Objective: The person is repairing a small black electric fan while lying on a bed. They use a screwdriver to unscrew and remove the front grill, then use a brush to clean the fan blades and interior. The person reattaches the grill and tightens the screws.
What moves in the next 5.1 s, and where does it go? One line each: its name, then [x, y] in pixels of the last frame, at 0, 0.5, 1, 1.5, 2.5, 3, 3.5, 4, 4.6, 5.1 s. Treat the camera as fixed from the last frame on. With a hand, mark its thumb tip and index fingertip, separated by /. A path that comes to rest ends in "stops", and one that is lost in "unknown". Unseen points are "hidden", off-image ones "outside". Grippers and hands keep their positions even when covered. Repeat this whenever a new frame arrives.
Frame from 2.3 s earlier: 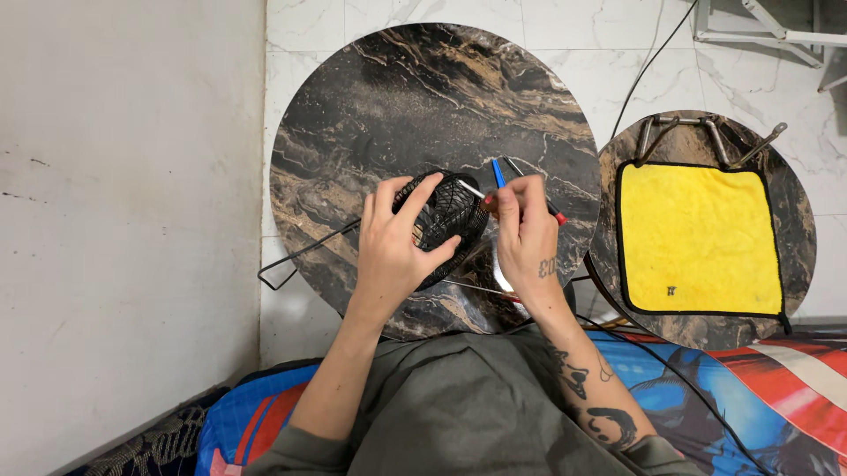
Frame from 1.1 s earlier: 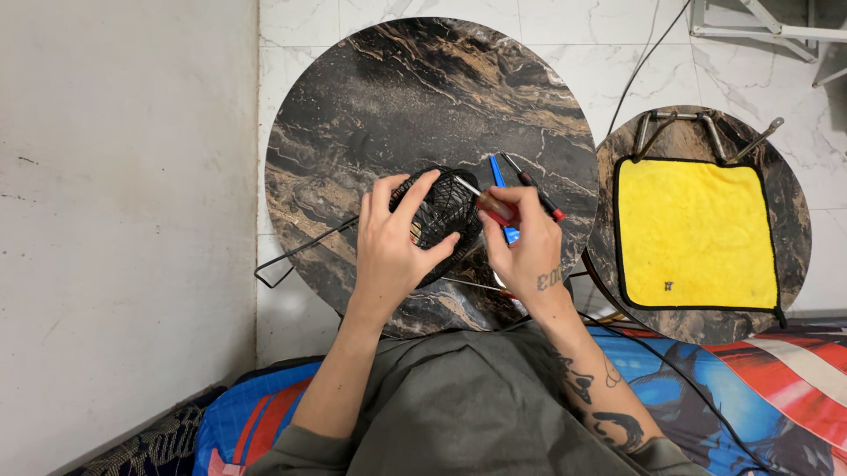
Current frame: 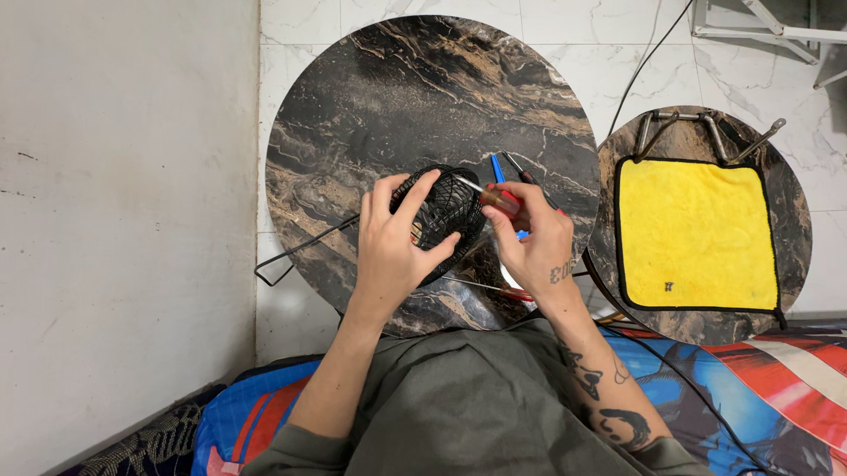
right hand: [492, 205]/[499, 193] [499, 191]/[513, 188] [493, 217]/[508, 195] [500, 216]/[511, 193] [510, 196]/[497, 196] [496, 218]/[508, 193] [515, 193]/[495, 210] [496, 224]/[510, 199] [506, 218]/[510, 202] [520, 199]/[519, 196]

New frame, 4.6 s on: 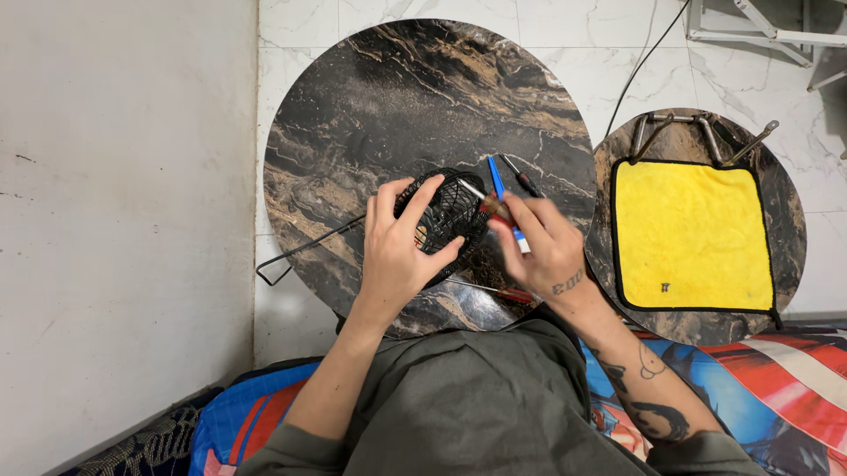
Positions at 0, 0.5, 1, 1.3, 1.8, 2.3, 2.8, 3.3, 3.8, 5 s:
right hand: [503, 218]/[507, 202] [517, 198]/[516, 195] [503, 219]/[501, 216] [515, 195]/[504, 213] [500, 217]/[514, 197] [517, 196]/[519, 186] [504, 219]/[510, 201] [513, 208]/[520, 189] [500, 221]/[510, 195] [500, 228]/[511, 199]

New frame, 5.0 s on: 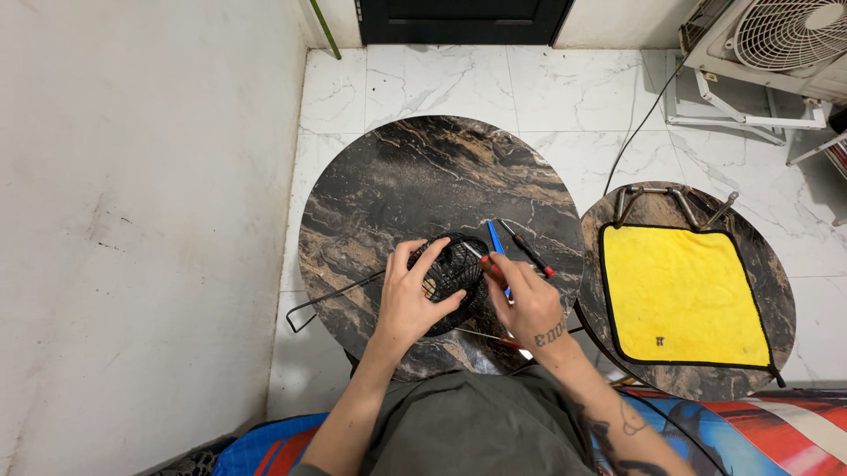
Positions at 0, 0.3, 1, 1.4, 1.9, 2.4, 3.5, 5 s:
small black electric fan: [445, 280] [443, 278] [442, 279] [440, 281] [440, 281] [437, 269] [449, 255] [451, 257]
screwdriver with thick red and amber handle: [486, 262] [482, 259] [483, 265] [481, 264] [481, 268] [523, 239] [497, 204] [485, 253]
left hand: [460, 294]/[445, 239] [459, 294]/[446, 239] [458, 296]/[444, 241] [457, 299]/[443, 243] [454, 300]/[439, 245] [427, 282]/[386, 246] [458, 256]/[433, 210] [468, 267]/[444, 221]
right hand: [488, 278]/[494, 253] [486, 273]/[491, 247] [478, 273]/[488, 266] [484, 264]/[483, 275] [489, 257]/[478, 282] [526, 242]/[506, 250] [491, 208]/[494, 189] [478, 258]/[492, 243]

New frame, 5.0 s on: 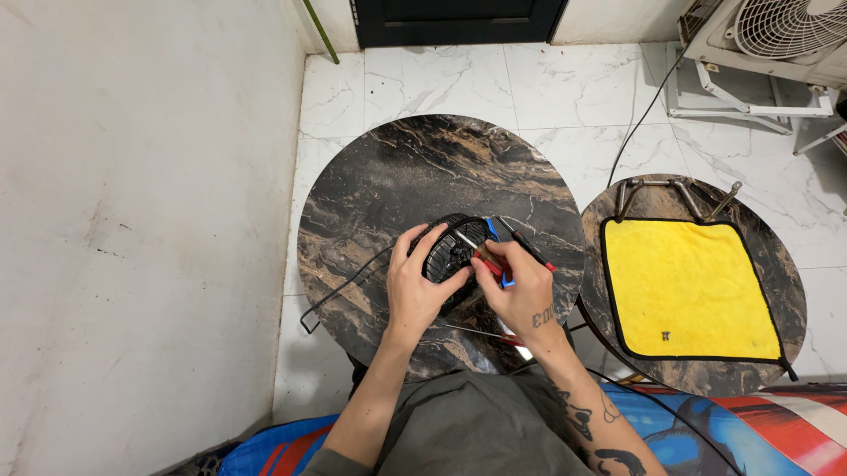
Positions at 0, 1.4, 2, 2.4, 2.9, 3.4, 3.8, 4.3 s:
right hand: [477, 261]/[490, 245] [480, 262]/[488, 245] [489, 250]/[485, 248] [478, 261]/[489, 243] [488, 264]/[493, 247] [500, 254]/[493, 250] [482, 273]/[488, 246] [481, 276]/[487, 248]

